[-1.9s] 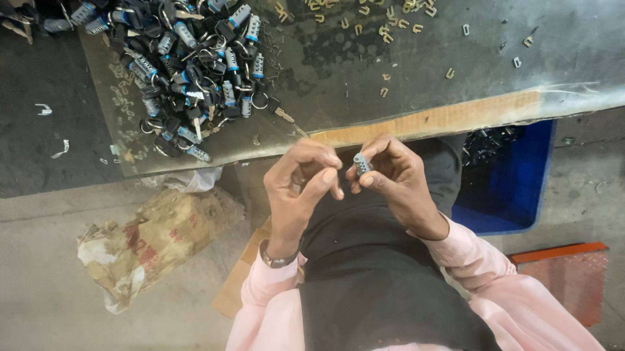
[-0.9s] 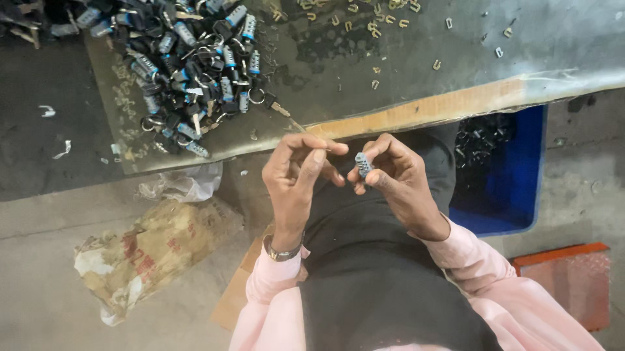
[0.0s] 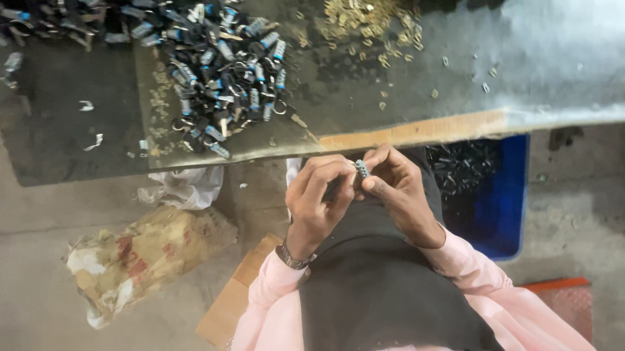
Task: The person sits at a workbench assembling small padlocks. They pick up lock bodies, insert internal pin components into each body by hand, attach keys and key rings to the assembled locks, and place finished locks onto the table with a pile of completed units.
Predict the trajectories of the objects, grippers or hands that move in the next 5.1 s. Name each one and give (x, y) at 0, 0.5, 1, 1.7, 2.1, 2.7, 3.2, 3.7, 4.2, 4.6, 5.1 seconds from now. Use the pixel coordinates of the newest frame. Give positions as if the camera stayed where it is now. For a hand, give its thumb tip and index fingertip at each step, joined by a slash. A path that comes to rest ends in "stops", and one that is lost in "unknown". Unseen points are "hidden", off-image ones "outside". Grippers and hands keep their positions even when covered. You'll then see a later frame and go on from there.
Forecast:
silver lock cylinder with keys: (361, 169) (359, 158) (383, 135) (340, 133) (346, 156) (392, 143) hidden hidden hidden hidden hidden
silver lock cylinder with keys: (279, 50) (279, 50) (279, 50) (279, 50) (279, 50) (279, 50) (279, 50) (279, 50) (279, 50) (357, 94) (482, 151)
black tubular lock housing: hidden hidden hidden (544, 12) (466, 125) (419, 148) (402, 174) hidden hidden hidden hidden
left hand: (350, 173)/(344, 166) (352, 161)/(347, 149) (377, 136)/(376, 123) (327, 138)/(343, 123) (338, 158)/(346, 163) (383, 144)/(380, 147) (382, 178)/(395, 172) (381, 159)/(389, 147) (276, 73)/(262, 58) (335, 111)/(331, 92) (375, 159)/(368, 123)
right hand: (364, 180)/(368, 170) (360, 170)/(363, 157) (437, 109)/(442, 91) (535, 13)/(566, 3) (466, 124)/(466, 121) (435, 122)/(415, 144) (408, 155)/(405, 166) (502, 176)/(508, 171) (375, 162)/(379, 150) (383, 135)/(371, 114) (465, 147)/(439, 147)

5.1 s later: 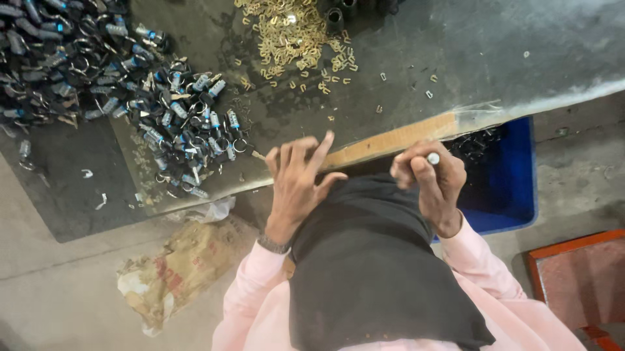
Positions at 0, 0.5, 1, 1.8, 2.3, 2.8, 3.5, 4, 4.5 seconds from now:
silver lock cylinder with keys: (433, 159) (366, 154) (363, 158) (354, 167) (332, 178) (322, 162) (360, 165) (380, 178) (394, 171)
black tubular lock housing: hidden hidden hidden hidden hidden hidden (394, 158) (400, 176) (410, 176)
small brass clip: (330, 133) (338, 146) (347, 162) (349, 161) hidden hidden hidden hidden hidden
left hand: (342, 173)/(328, 142) (326, 175)/(322, 163) (340, 166)/(338, 160) (346, 170)/(344, 151) (335, 180)/(331, 169) (311, 174)/(329, 145) (350, 170)/(355, 173) (365, 188)/(367, 182) (378, 201)/(375, 172)
right hand: (420, 154)/(401, 153) (367, 161)/(364, 145) (372, 164)/(364, 154) (358, 177)/(362, 168) unknown

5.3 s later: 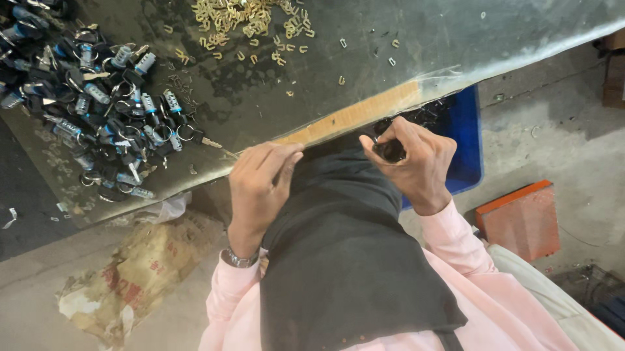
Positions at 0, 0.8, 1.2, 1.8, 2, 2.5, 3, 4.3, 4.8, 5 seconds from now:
silver lock cylinder with keys: (172, 101) (172, 101) (172, 103) (343, 162) (370, 156) (327, 129) (346, 122) (288, 135) (306, 127) (310, 126)
small brass clip: hidden hidden hidden (257, 55) hidden hidden hidden hidden (289, 136) (301, 125)
left hand: (300, 156)/(297, 148) (192, 119)/(169, 114) (186, 108)/(169, 103) (292, 104)/(258, 57) (298, 147)/(269, 104) (256, 143)/(251, 136) (279, 86)/(278, 81) (254, 147)/(251, 142) (281, 140)/(276, 133) (293, 132)/(287, 124)
right hand: (362, 135)/(391, 142) (439, 134)/(442, 111) (307, 171)/(300, 145) (335, 152)/(318, 146) (347, 152)/(335, 148) (321, 139)/(308, 135) (336, 131)/(336, 114) (291, 146)/(294, 137) (316, 134)/(302, 133) (317, 131)/(309, 128)

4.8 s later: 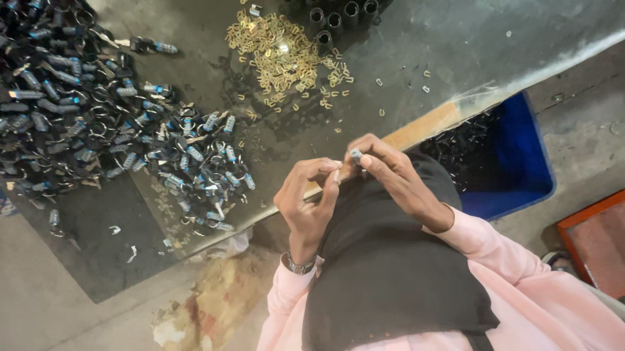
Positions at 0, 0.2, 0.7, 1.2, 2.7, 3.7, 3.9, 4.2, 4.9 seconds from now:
silver lock cylinder with keys: (355, 156) (358, 155) (356, 156) (362, 166) (369, 173) hidden hidden hidden hidden
silver lock cylinder with keys: (249, 181) (249, 181) (249, 181) (249, 181) (249, 181) (249, 181) (249, 181) (249, 177) (379, 190)
black tubular lock housing: hidden hidden hidden hidden (411, 160) (402, 170) (470, 152) hidden hidden
small brass clip: (341, 166) (350, 155) (350, 153) hidden hidden hidden hidden hidden hidden
left hand: (334, 170)/(330, 165) (344, 162)/(338, 156) (347, 159)/(342, 155) (359, 169)/(355, 151) (359, 180)/(363, 177) (394, 193)/(395, 176) (338, 182)/(332, 166) (261, 173)/(250, 181) (349, 179)/(339, 167)
right hand: (364, 161)/(351, 162) (365, 158)/(357, 157) (363, 163)/(364, 158) (368, 173)/(370, 167) (424, 152)/(414, 140) (405, 155)/(409, 161) (468, 135)/(468, 141) (467, 136)/(469, 129) (354, 184)/(354, 176)

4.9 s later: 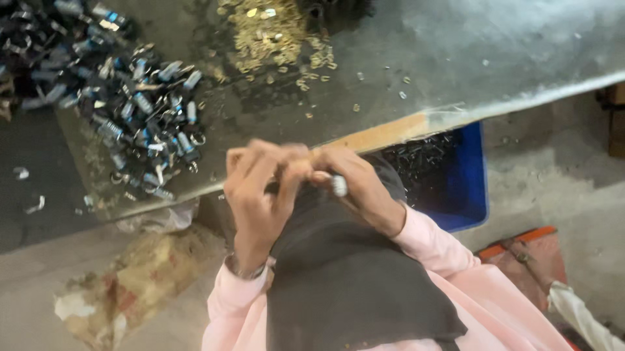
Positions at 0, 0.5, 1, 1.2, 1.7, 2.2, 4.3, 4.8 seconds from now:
silver lock cylinder with keys: (338, 184) (396, 160) (347, 160) (346, 160) (345, 162) (338, 171) (317, 165) (311, 161)
left hand: (310, 167)/(303, 152) (328, 166)/(330, 137) (305, 176)/(303, 171) (333, 177)/(333, 169) (322, 173)/(320, 166) (325, 171)/(322, 165) (306, 166)/(312, 156) (299, 161)/(307, 159)
right hand: (315, 174)/(316, 166) (386, 167)/(377, 162) (352, 172)/(340, 161) (349, 172)/(342, 161) (354, 164)/(342, 159) (344, 181)/(344, 173) unknown

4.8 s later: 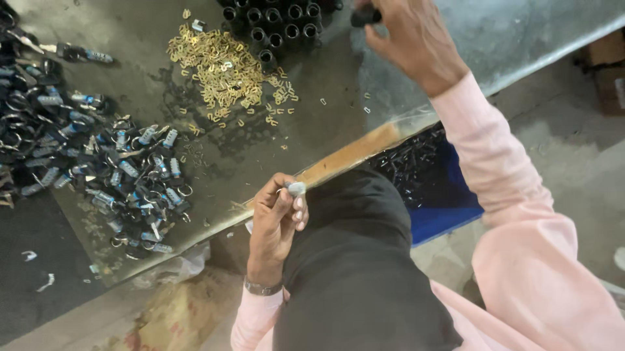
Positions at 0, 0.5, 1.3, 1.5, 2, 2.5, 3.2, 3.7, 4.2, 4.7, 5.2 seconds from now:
silver lock cylinder with keys: (296, 189) (300, 200) (334, 202) (335, 202) (353, 199) (370, 197) hidden hidden hidden hidden hidden
silver lock cylinder with keys: hidden hidden hidden hidden hidden hidden (159, 189) (173, 151) (343, 194) (347, 180) (327, 174)
black tubular lock housing: (365, 17) (357, 75) (361, 199) (358, 197) (371, 197) (384, 198) hidden hidden hidden hidden hidden
small brass clip: hidden hidden hidden hidden hidden hidden hidden hidden (271, 119) (272, 120) (285, 203)
left hand: (284, 191)/(293, 187) (290, 207)/(303, 208) (326, 209)/(328, 206) (323, 211)/(315, 207) (340, 215)/(341, 193) (245, 192)/(245, 194) (172, 181)/(160, 177) (184, 160)/(169, 157) (312, 164)/(275, 125) (312, 167)/(277, 125) (284, 203)/(278, 201)
right hand: (370, 27)/(376, 11) (347, 90)/(345, 69) (370, 179)/(363, 184) (360, 176)/(358, 187) (355, 189)/(368, 186) (356, 189)/(382, 188) (437, 171)/(453, 148) (316, 214)/(322, 179) (346, 199)/(325, 188) (345, 186)/(330, 188) (330, 182)/(325, 167)

